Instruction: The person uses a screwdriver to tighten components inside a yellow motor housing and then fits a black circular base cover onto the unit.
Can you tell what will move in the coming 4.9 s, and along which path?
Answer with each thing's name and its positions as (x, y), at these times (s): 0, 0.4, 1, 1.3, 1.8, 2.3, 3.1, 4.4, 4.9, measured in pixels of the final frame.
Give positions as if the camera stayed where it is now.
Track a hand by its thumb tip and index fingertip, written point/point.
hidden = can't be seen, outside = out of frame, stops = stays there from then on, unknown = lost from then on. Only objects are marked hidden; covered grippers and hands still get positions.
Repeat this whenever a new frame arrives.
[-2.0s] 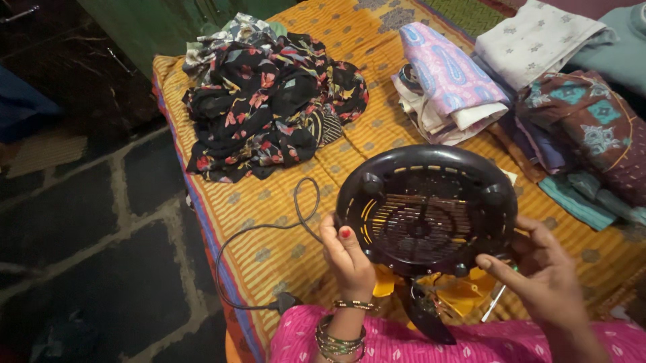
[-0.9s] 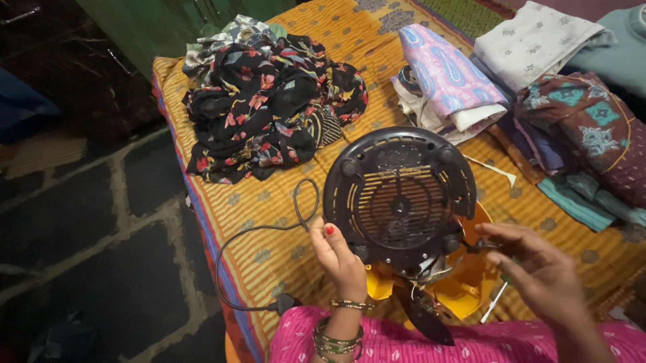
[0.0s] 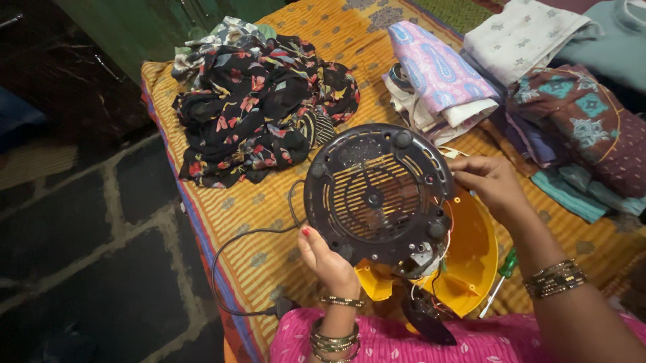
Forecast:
black circular base cover: (378, 196) (383, 197) (382, 198) (382, 198) (385, 196) (392, 205) (438, 253) (447, 255) (437, 265)
yellow motor housing: (446, 264) (446, 264) (446, 264) (446, 264) (446, 264) (446, 264) (434, 294) (443, 320) (440, 321)
left hand: (306, 233)/(314, 222) (308, 233)/(315, 220) (306, 232)/(315, 220) (307, 231)/(316, 220) (310, 231)/(312, 218) (313, 230)/(321, 216) (339, 221)/(337, 212) (373, 256)/(362, 227) (383, 250)/(363, 236)
right hand: (454, 175)/(444, 169) (462, 187)/(455, 174) (464, 191)/(460, 177) (461, 196)/(458, 182) (470, 212)/(465, 184) (465, 205)/(472, 168) (521, 263)/(508, 244) (534, 264)/(520, 237) (516, 265)/(512, 244)

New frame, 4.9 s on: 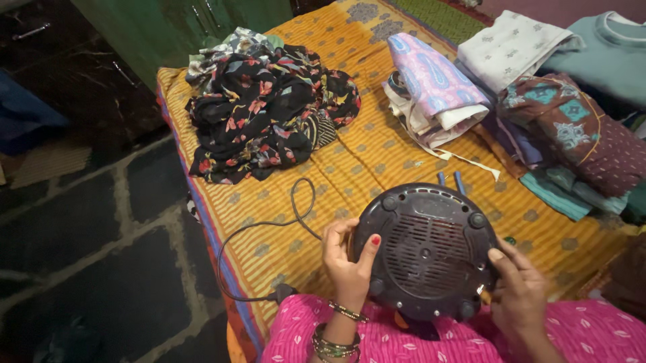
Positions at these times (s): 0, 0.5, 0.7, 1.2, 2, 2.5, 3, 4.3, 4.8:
black circular base cover: (425, 252) (420, 255) (422, 259) (414, 257) (405, 256) (407, 256) (399, 266) (416, 257) (423, 263)
yellow motor housing: (422, 292) (420, 258) (419, 246) (417, 215) (412, 212) (413, 211) (409, 223) (405, 235) (429, 282)
left hand: (376, 236)/(357, 223) (368, 234)/(355, 214) (371, 238)/(361, 215) (352, 247)/(345, 217) (342, 240)/(339, 217) (342, 240)/(340, 219) (329, 245)/(333, 228) (379, 255)/(360, 223) (384, 252)/(367, 226)
right hand: (498, 254)/(495, 236) (472, 210)/(463, 189) (458, 214)/(450, 199) (472, 193)/(465, 186) (437, 201)/(433, 197) (449, 196)/(443, 192) (464, 247)/(454, 233) (444, 219)/(438, 210) (488, 204)/(461, 189)

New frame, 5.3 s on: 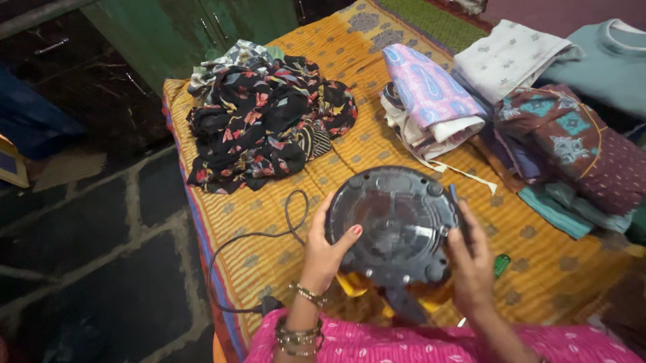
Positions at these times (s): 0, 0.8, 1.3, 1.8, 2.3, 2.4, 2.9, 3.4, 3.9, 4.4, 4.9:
black circular base cover: (396, 226) (400, 177) (387, 164) (407, 165) (402, 162) (402, 161) (401, 162) (399, 162) (396, 163) stops
yellow motor housing: (396, 277) (399, 222) (379, 215) (389, 207) (386, 205) (387, 206) (385, 206) (385, 206) (384, 207) (387, 205) (392, 202)
black control panel with yellow knob: (402, 304) (402, 304) (409, 227) (436, 223) (444, 232) (446, 234) (445, 240) (443, 240) (422, 237) (411, 231) (412, 223)
left hand: (359, 229)/(335, 194) (359, 180)/(341, 154) (345, 175)/(353, 162) (396, 214)/(372, 164) (396, 213)/(369, 157) (395, 220)/(372, 157) (392, 223)/(372, 156) (394, 241)/(370, 163) (392, 241)/(365, 164) (391, 231)/(365, 166) (404, 222)/(359, 160)
right hand: (455, 230)/(462, 204) (470, 190)/(466, 163) (415, 224)/(424, 209) (450, 206)/(451, 203) (448, 238)/(463, 221) (448, 239)/(457, 210) (444, 243)/(446, 216) (445, 240)/(440, 211) (419, 247)/(415, 213) (416, 239)/(414, 211) (408, 233)/(446, 190)

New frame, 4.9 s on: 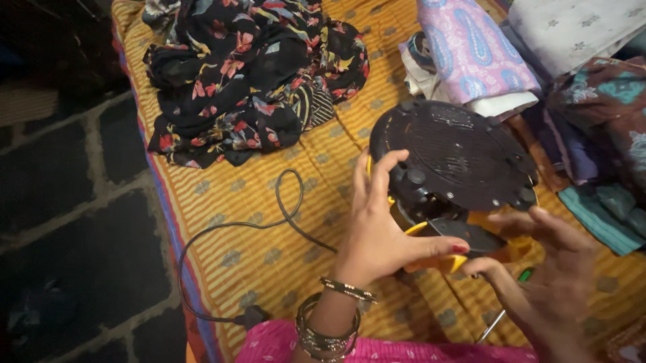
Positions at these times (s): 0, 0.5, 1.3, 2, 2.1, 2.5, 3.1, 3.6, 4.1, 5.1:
black circular base cover: (452, 157) (449, 155) (458, 159) (461, 162) (464, 162) (469, 158) (461, 174) stops
yellow motor housing: (444, 220) (446, 217) (457, 220) (460, 219) (461, 219) (458, 221) (447, 226) (444, 225) stops
black control panel with yellow knob: (462, 243) (456, 239) (468, 245) (473, 246) (473, 246) (468, 243) (455, 245) (456, 242) (453, 247) (451, 250)
left hand: (461, 251)/(398, 150) (453, 244)/(391, 152) (460, 252)/(401, 156) (467, 257)/(395, 143) (472, 255)/(384, 141) (464, 252)/(370, 136) (455, 238)/(353, 134) (452, 236)/(395, 141) (449, 242)/(400, 150) (453, 241)/(414, 169)
right hand: (467, 268)/(531, 213) (488, 249)/(503, 220) (553, 210)/(561, 193) (510, 231)/(525, 190) (515, 227)/(531, 189) (515, 223)/(542, 187) (506, 255)/(538, 216) (502, 252)/(529, 206) (506, 255)/(530, 210) (448, 269)/(470, 221)

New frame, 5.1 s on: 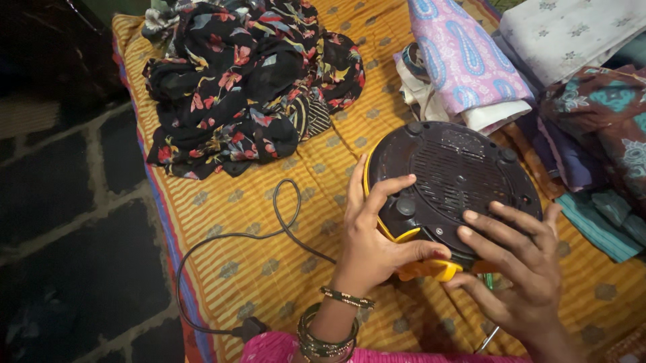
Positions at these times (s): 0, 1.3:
black circular base cover: (453, 190) (434, 186)
black control panel with yellow knob: (445, 263) (423, 257)
left hand: (447, 254)/(408, 181) (417, 241)/(373, 171)
right hand: (443, 282)/(464, 234) (445, 279)/(495, 207)

